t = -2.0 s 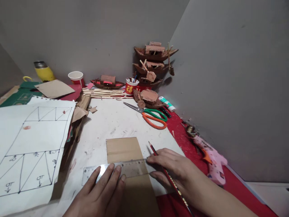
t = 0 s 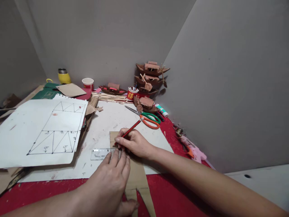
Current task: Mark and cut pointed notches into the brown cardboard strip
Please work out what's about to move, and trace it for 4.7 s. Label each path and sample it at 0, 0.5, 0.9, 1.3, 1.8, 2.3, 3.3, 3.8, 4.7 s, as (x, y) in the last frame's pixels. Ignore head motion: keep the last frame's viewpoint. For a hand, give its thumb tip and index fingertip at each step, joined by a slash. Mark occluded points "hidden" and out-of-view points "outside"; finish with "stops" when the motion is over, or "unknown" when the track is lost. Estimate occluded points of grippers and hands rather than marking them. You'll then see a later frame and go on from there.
clear plastic ruler: (115, 154) (115, 154) (116, 154) (118, 154) (118, 154) (119, 154) (119, 154) (120, 154) (140, 130)
red pencil: (130, 130) (127, 130) (125, 129) (133, 129) (140, 130) (147, 132) (153, 131) (164, 131) (174, 157)
left hand: (139, 203)/(131, 158) (139, 202)/(130, 157) (139, 202)/(130, 158) (138, 202)/(129, 159) (139, 201)/(130, 158) (138, 201)/(130, 158) (138, 200)/(130, 158) (136, 201)/(130, 159) (106, 138)/(104, 129)
right hand: (114, 140)/(118, 143) (113, 141)/(116, 145) (114, 142)/(119, 145) (123, 141)/(128, 145) (129, 142)/(134, 145) (132, 140)/(136, 144) (138, 142)/(143, 144) (147, 134)/(146, 140) (160, 148)/(159, 140)

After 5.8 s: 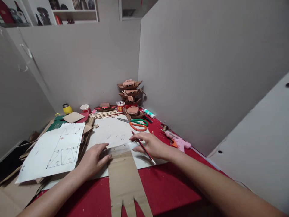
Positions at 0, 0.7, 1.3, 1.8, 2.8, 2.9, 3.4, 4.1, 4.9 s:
clear plastic ruler: (121, 148) (111, 131) (124, 139) (126, 141) (125, 136) (124, 136) stops
red pencil: (144, 148) (141, 144) (157, 135) (154, 133) (155, 143) (154, 143) (152, 145) stops
left hand: (109, 154)/(109, 146) (111, 125)/(115, 134) (109, 125)/(108, 118) (114, 141)/(114, 147) (113, 138)/(113, 145) (113, 138)/(113, 145) (113, 138)/(115, 143) (111, 139)/(114, 143) (112, 141)/(114, 144)
right hand: (134, 150)/(130, 142) (129, 144)/(126, 139) (138, 137)/(144, 144) (138, 135)/(140, 138) (141, 134)/(138, 130) (140, 135)/(137, 131) (138, 138)/(134, 135) stops

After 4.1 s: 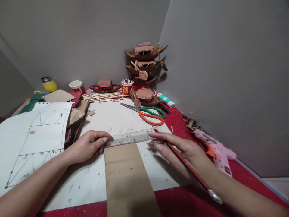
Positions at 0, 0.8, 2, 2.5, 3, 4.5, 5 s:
red pencil: (184, 163) (182, 161) (145, 147) (143, 146) (144, 147) (144, 149) (141, 151)
left hand: (110, 138)/(113, 143) (110, 140)/(113, 144) (109, 144)/(113, 147) (110, 145)/(112, 148) (109, 145)/(112, 148) (109, 145)/(113, 149) (109, 143)/(109, 152)
right hand: (156, 145)/(147, 137) (155, 145)/(148, 134) (125, 144)/(128, 150) (125, 145)/(127, 151) (125, 145)/(127, 151) (123, 147)/(124, 148) (121, 149)/(122, 149)

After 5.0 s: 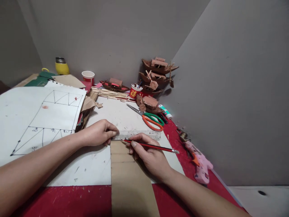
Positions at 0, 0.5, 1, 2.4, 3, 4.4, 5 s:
red pencil: (149, 146) (154, 144) (153, 148) (150, 147) stops
right hand: (131, 141)/(130, 142) (135, 137)/(135, 140) (133, 142)/(130, 142) stops

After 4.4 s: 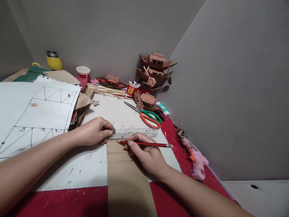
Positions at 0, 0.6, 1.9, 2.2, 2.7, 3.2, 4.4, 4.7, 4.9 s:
clear plastic ruler: (133, 133) (133, 133) (149, 137) (149, 133) (147, 134) (147, 135) (147, 134) (151, 135) (150, 135)
red pencil: (145, 144) (145, 144) (199, 139) (198, 138) (191, 138) (194, 134) (166, 141) (158, 142) (157, 142)
left hand: (114, 133)/(114, 140) (115, 133)/(115, 139) (138, 134)/(136, 139) (134, 132)/(134, 134) (133, 131)/(134, 135) stops
right hand: (128, 141)/(127, 146) (128, 141)/(126, 146) (175, 132)/(168, 136) (172, 132)/(167, 136) (167, 132)/(163, 136) (169, 128)/(165, 132) (148, 139)/(146, 140) (140, 139)/(138, 141) (139, 139)/(137, 141)

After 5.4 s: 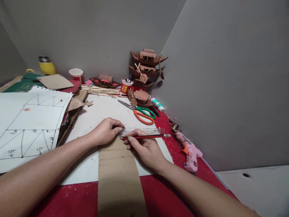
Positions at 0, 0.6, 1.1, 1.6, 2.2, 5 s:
clear plastic ruler: (140, 131) (140, 131) (141, 131) (141, 131) (148, 106) (124, 145)
red pencil: (144, 137) (144, 136) (144, 136) (145, 136) (169, 133) hidden
left hand: (122, 130)/(126, 134) (122, 130)/(125, 134) (122, 130)/(125, 133) (122, 130)/(126, 133) (124, 115)/(120, 112) (107, 149)/(96, 161)
right hand: (128, 136)/(127, 139) (128, 136)/(126, 138) (128, 135)/(126, 138) (129, 135)/(127, 138) (157, 119)/(150, 118) unknown

